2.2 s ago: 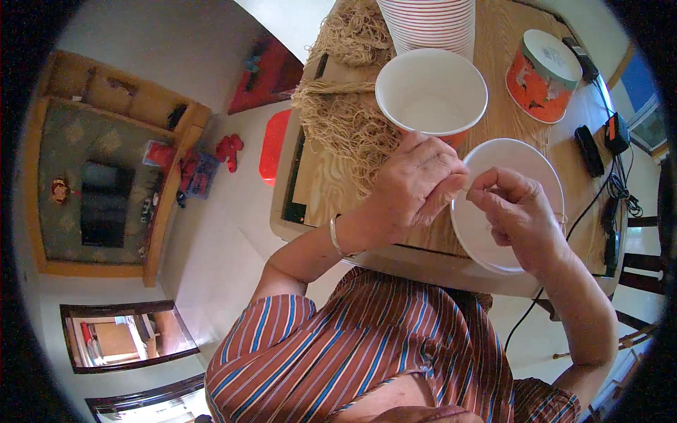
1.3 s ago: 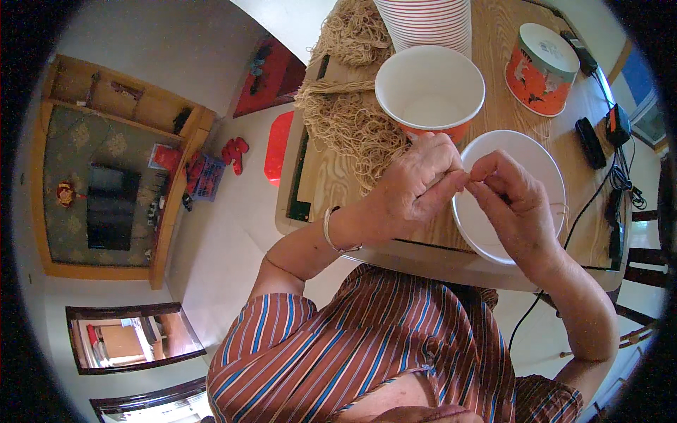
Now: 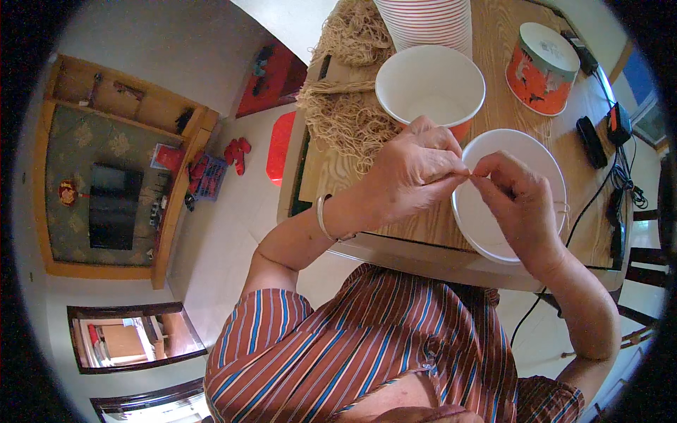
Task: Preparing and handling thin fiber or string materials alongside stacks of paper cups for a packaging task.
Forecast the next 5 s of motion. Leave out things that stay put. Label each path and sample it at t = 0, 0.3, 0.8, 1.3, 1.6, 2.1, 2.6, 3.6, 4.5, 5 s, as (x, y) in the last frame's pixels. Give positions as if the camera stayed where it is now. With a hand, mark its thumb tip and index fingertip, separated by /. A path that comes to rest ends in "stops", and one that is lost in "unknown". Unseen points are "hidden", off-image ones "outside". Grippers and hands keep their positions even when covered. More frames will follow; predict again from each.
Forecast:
strand of tan twine: (471, 176) (476, 177) (464, 179) (461, 184) (461, 186) (460, 185) (458, 187) (474, 170) (494, 161) (469, 188)
left hand: (457, 181)/(466, 173) (441, 167)/(448, 160) (445, 191)/(449, 169) (446, 190)/(448, 171) (446, 192)/(447, 173) (446, 191)/(447, 177) (444, 191)/(449, 183) (474, 159)/(476, 153) (486, 164)/(496, 159) (466, 189)/(471, 180)
right hand: (479, 180)/(479, 178) (482, 178)/(482, 184) (470, 179)/(478, 181) (468, 183)/(473, 187) (466, 185)/(471, 187) (463, 185)/(467, 186) (463, 185)/(468, 188) (469, 190)/(471, 185) (480, 195)/(474, 178) (465, 187)/(474, 206)

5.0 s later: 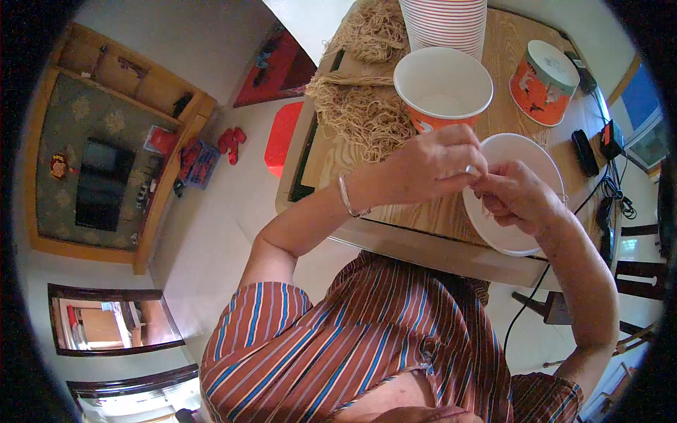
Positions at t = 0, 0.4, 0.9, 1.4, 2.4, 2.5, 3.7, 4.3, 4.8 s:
left hand: (476, 181)/(482, 171) (473, 202)/(480, 198) (470, 205)/(472, 197) (460, 187)/(458, 182) (474, 180)/(470, 175) (473, 180)/(470, 174) (472, 184)/(474, 176) (469, 181)/(468, 177) (467, 180)/(468, 179)
right hand: (473, 180)/(481, 199) (479, 176)/(483, 195) (475, 183)/(477, 201) (473, 184)/(479, 188) (486, 184)/(488, 177) (485, 183)/(488, 176) (484, 177)/(488, 177) (480, 176)/(481, 183) (479, 178)/(480, 179)

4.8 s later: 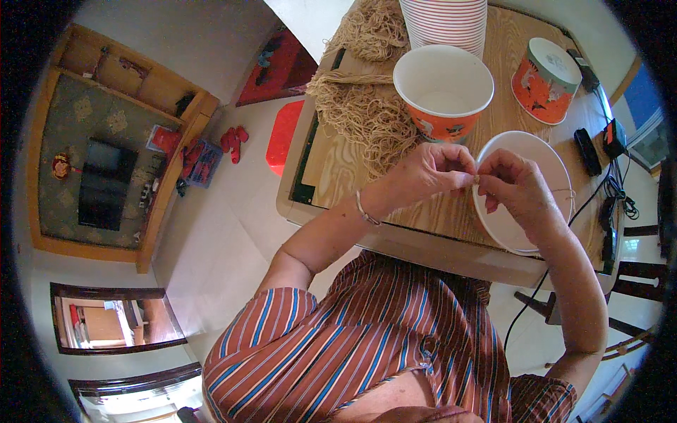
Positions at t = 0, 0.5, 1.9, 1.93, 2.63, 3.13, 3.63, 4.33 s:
left hand: (468, 180)/(469, 179) (471, 177)/(473, 174) (475, 184)/(475, 177) (475, 184)/(475, 177) (477, 176)/(476, 174) (480, 183)/(476, 177) (479, 179)/(479, 176) (475, 169)/(480, 171)
right hand: (479, 178)/(481, 179) (482, 187)/(486, 178) (488, 170)/(490, 177) (488, 168)/(490, 178) (487, 181)/(491, 173) (494, 178)/(495, 177) (493, 174)/(495, 183) (491, 181)/(492, 168)

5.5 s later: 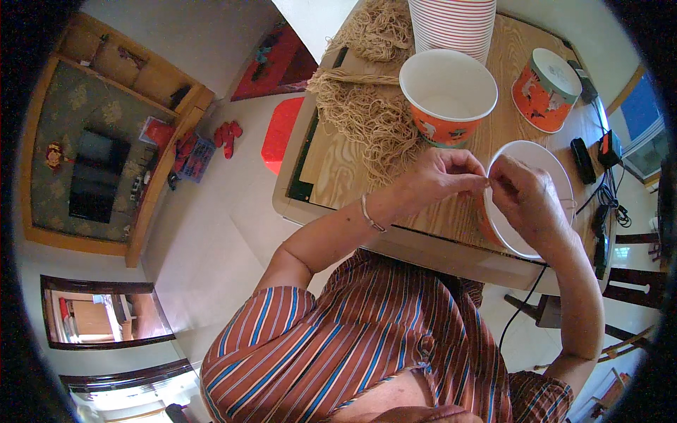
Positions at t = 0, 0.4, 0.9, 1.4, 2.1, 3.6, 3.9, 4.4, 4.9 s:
strand of tan twine: (489, 181) (490, 187) (490, 185) (491, 185) (495, 179) (491, 175) (489, 177) (512, 181) (504, 184)
right hand: (498, 185)/(501, 180) (496, 183)/(502, 181) (499, 179)/(504, 178) (501, 180)/(507, 178) (507, 175)/(507, 170) (498, 169)/(502, 169) (494, 176)/(499, 175) (521, 188)/(527, 180) (519, 185)/(528, 185)

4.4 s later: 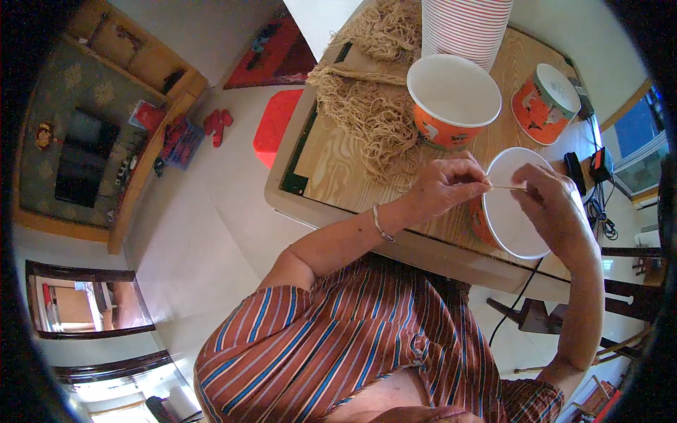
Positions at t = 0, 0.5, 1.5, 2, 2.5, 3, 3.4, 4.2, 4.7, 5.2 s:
orange paper bucket with white interior: (518, 203) (519, 204) (520, 210) (524, 209) (517, 208) (518, 217) (537, 206) (605, 49) (587, 62) (569, 74)
strand of tan twine: (510, 187) (503, 189) (533, 171) (545, 161) (554, 172) hidden hidden hidden hidden hidden
left hand: (484, 191)/(483, 186) (483, 196)/(485, 196) (483, 187)/(478, 181) (491, 186)/(484, 181) (476, 169)/(472, 172) (481, 193)/(471, 189) (506, 176)/(497, 175) (579, 65)/(588, 63) (567, 82)/(571, 76) (549, 104)/(551, 98)
right hand: (519, 194)/(525, 187) (519, 191)/(526, 191) (550, 174)/(558, 168) (562, 153)/(559, 157) (535, 180)/(525, 175) (554, 205)/(558, 204) (574, 203)/(578, 204) (623, 106)/(615, 94) (597, 100)/(589, 90) (585, 106)/(579, 96)

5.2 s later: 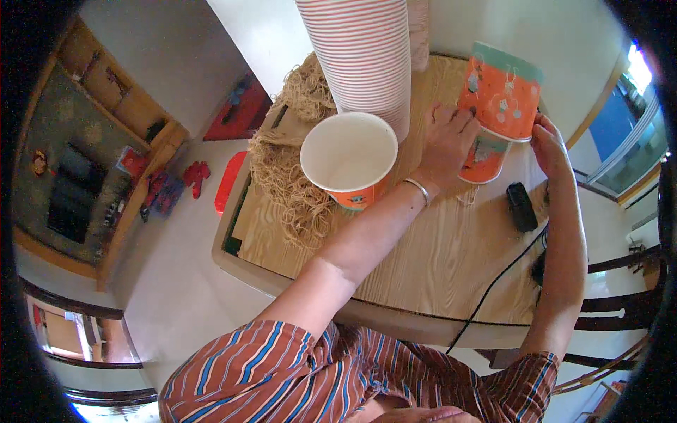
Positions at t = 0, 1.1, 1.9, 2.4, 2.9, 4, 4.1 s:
orange paper bucket with white interior: (501, 93) (483, 128) (475, 129) (479, 132) (485, 136) (502, 147) (500, 146)
left hand: (471, 137)/(472, 129) (450, 178)/(454, 171) (428, 163)/(436, 139) (434, 157)/(440, 132) (436, 161)/(436, 136) (448, 167)/(441, 150) (448, 166)/(441, 150)
right hand: (531, 123)/(524, 114) (508, 140)/(502, 132) (497, 146)/(494, 139) (502, 149)/(500, 144) (509, 144)/(510, 133) (533, 159)/(535, 146) (533, 156)/(535, 143)

